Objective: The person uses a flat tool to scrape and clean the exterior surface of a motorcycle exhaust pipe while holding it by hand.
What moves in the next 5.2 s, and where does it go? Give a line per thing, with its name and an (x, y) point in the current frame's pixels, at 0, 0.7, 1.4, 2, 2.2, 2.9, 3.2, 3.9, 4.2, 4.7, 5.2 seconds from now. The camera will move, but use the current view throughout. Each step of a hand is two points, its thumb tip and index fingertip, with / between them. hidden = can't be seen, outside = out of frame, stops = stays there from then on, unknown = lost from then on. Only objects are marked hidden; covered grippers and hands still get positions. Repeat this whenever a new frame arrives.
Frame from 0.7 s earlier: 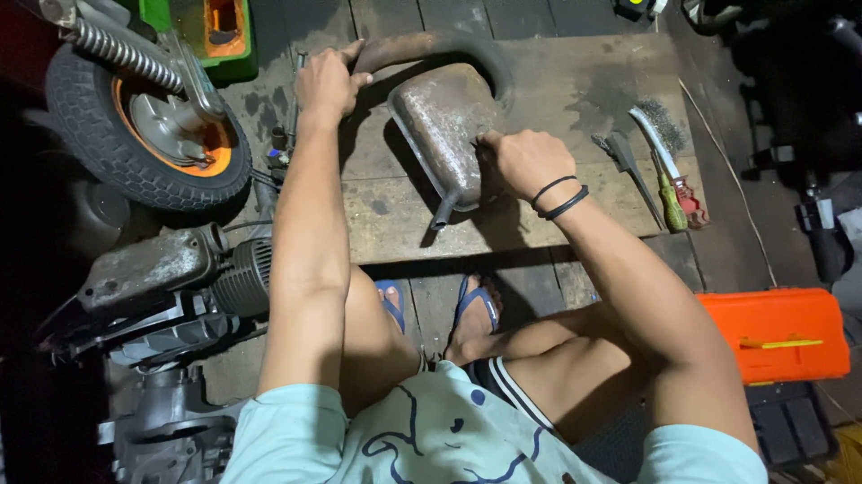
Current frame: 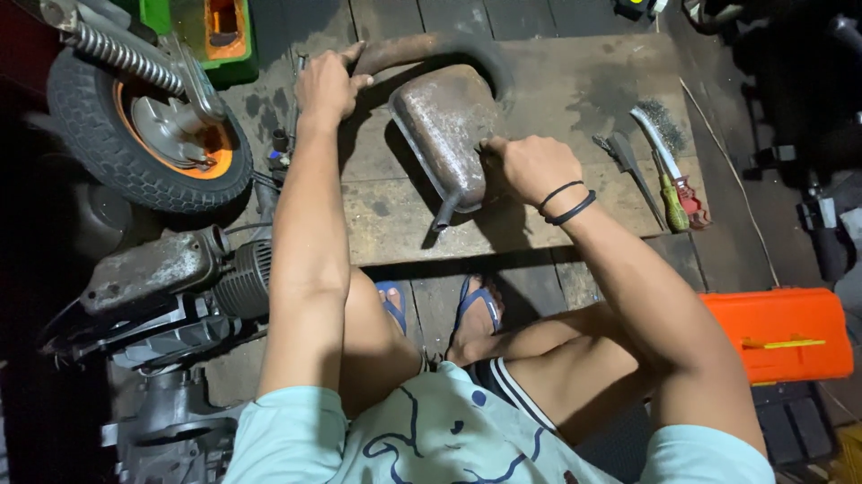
small flat scraper: (486, 151) (491, 160) (485, 155) (489, 151) (486, 155) (489, 152) (487, 152) (489, 151) (514, 147) (513, 163) (510, 155)
right hand: (515, 154)/(489, 142) (512, 162)/(501, 158) (519, 159)/(483, 146) (517, 154)/(485, 142) (514, 156)/(497, 150) (512, 154)/(487, 144) (516, 158)/(492, 147) (511, 153)/(485, 143) (527, 145)/(534, 128) (517, 166)/(523, 158) (532, 154)/(538, 168)

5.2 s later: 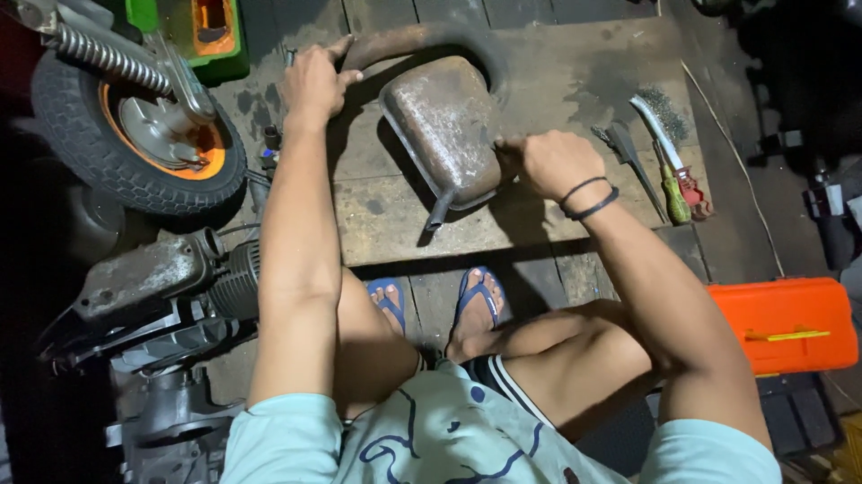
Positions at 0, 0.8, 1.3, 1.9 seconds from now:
right hand: (527, 149)/(534, 164) (526, 160)/(510, 155) (529, 163)/(528, 164) (528, 159)/(545, 173)

